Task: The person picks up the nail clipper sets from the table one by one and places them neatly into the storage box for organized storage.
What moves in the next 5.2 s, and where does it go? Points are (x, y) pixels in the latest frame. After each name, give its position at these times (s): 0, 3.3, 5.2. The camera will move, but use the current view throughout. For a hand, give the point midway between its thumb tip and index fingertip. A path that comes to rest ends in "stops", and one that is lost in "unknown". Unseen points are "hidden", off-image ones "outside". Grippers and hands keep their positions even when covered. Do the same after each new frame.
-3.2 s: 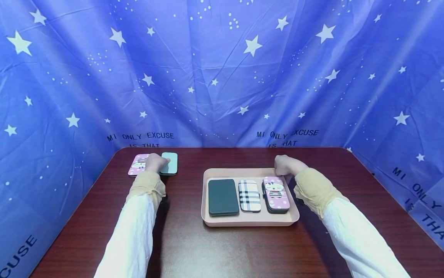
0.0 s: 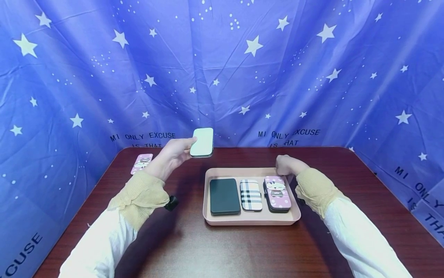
mint green nail clipper case: (202, 143) (253, 186) (253, 191)
left hand: (203, 140) (253, 181) (253, 181)

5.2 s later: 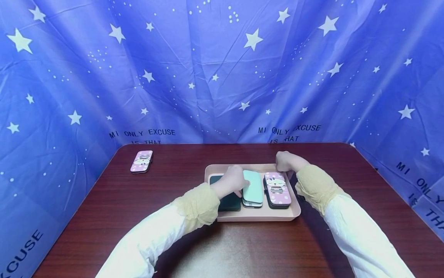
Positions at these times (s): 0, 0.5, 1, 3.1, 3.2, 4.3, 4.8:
left hand: (253, 178) (251, 181) (250, 187) (214, 139) (209, 138) (168, 140) (155, 143)

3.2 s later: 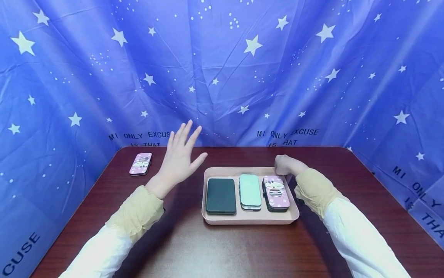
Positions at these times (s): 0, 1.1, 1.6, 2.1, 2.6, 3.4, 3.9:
left hand: (209, 141) (168, 142) (155, 145) (148, 153) (143, 164) (144, 167) (145, 167)

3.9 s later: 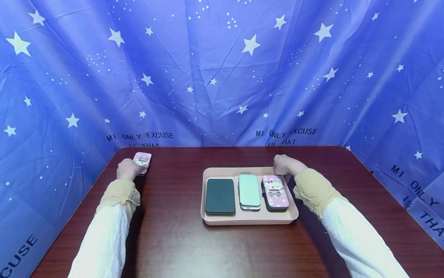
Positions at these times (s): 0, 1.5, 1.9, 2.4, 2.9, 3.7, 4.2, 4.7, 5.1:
pink cartoon nail clipper case: (141, 163) (140, 163) (144, 155) (145, 151) (152, 147) (171, 141) (180, 140) (188, 142) (193, 144)
left hand: (144, 168) (135, 167) (142, 160) (145, 156) (153, 151) (170, 145) (178, 144) (187, 146) (191, 150)

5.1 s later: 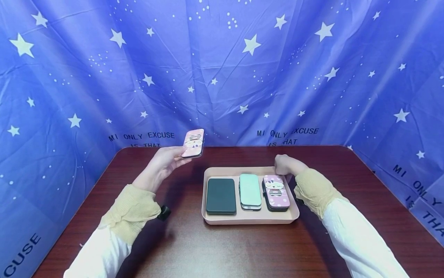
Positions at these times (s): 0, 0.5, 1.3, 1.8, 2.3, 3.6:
pink cartoon nail clipper case: (194, 144) (201, 149) (211, 162) (216, 172) (219, 180) hidden
left hand: (192, 149) (200, 154) (210, 166) (215, 175) (219, 182) unknown

